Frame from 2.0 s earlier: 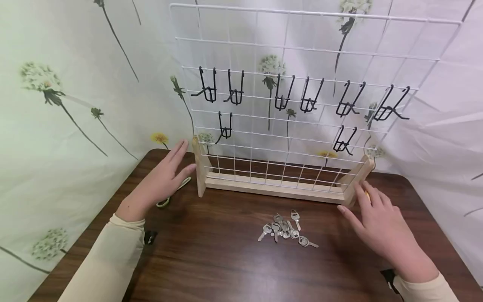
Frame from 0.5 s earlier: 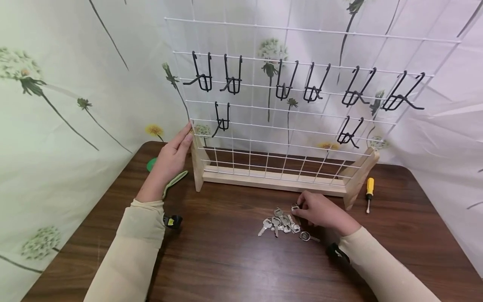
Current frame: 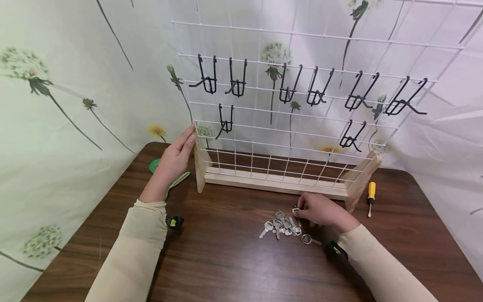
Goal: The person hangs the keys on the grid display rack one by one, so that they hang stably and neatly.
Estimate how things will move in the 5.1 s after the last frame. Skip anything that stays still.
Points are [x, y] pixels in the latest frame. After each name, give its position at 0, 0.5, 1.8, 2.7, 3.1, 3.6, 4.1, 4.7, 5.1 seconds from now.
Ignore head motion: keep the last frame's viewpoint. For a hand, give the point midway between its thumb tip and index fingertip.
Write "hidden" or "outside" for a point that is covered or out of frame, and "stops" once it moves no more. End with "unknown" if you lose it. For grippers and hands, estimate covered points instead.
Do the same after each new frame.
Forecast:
silver key: [297, 216] [296, 217] [244, 173] [179, 111] [180, 101] [195, 101] [202, 100] stops
right hand: [286, 212] [285, 212] [235, 164] [181, 103] [183, 95] [195, 99] [242, 129] [271, 188] [271, 204]

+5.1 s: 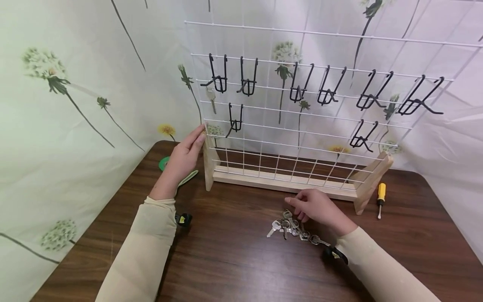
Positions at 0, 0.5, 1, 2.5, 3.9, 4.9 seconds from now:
silver key: [288, 216] [288, 219] [289, 219] [244, 182] [228, 153] [234, 135]
right hand: [279, 204] [277, 216] [277, 218] [228, 176] [214, 145] [240, 155]

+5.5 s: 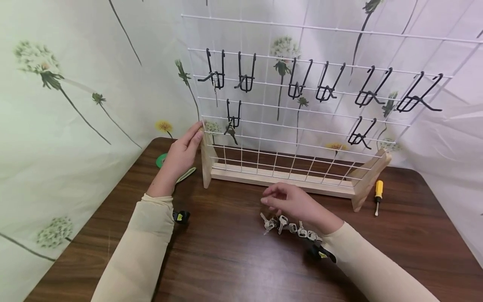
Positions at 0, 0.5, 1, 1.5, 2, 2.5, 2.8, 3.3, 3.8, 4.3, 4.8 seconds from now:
silver key: [266, 221] [266, 220] [264, 221] [260, 223] [259, 221] [257, 208] [258, 197] [253, 175] [241, 150] [230, 118] [226, 99]
right hand: [253, 200] [261, 224] [261, 226] [258, 226] [257, 226] [254, 214] [255, 203] [252, 180] [238, 155] [231, 118] [225, 93]

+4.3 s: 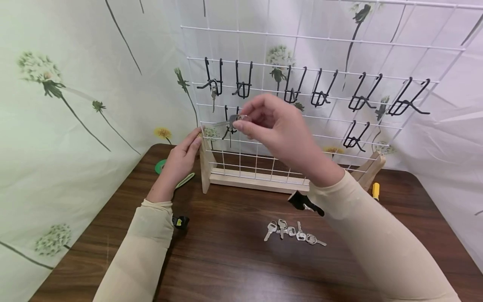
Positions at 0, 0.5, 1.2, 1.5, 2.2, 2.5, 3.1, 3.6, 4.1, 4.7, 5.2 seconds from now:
silver key: [229, 122] [224, 105] [223, 100] [227, 102] [241, 102] stops
right hand: [230, 123] [223, 99] [227, 96] [231, 97] [243, 126] [261, 157] [265, 223] [264, 229] stops

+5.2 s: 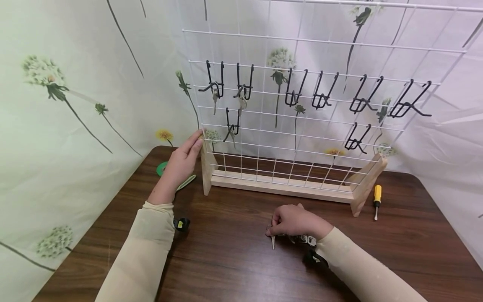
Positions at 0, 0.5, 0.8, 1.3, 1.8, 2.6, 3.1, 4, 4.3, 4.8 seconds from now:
silver key: [272, 237] [272, 237] [267, 223] [270, 188] [282, 148] [285, 122] [290, 113] [291, 107] stops
right hand: [264, 232] [262, 229] [256, 217] [256, 182] [270, 139] [275, 110] [278, 111] [283, 181] [275, 214] [273, 231]

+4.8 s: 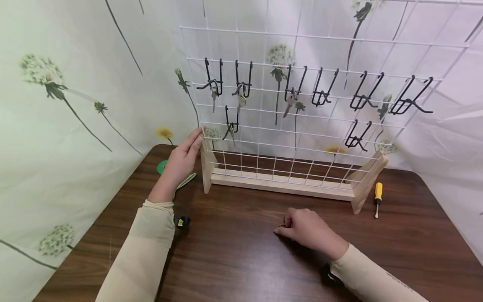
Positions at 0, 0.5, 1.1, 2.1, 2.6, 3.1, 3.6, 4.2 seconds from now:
silver key: [285, 229] [283, 227] [287, 229] [285, 224] [285, 221] [285, 195] [302, 157] [330, 125]
right hand: [273, 229] [275, 228] [278, 226] [276, 223] [277, 224] [274, 202] [290, 159] [319, 113]

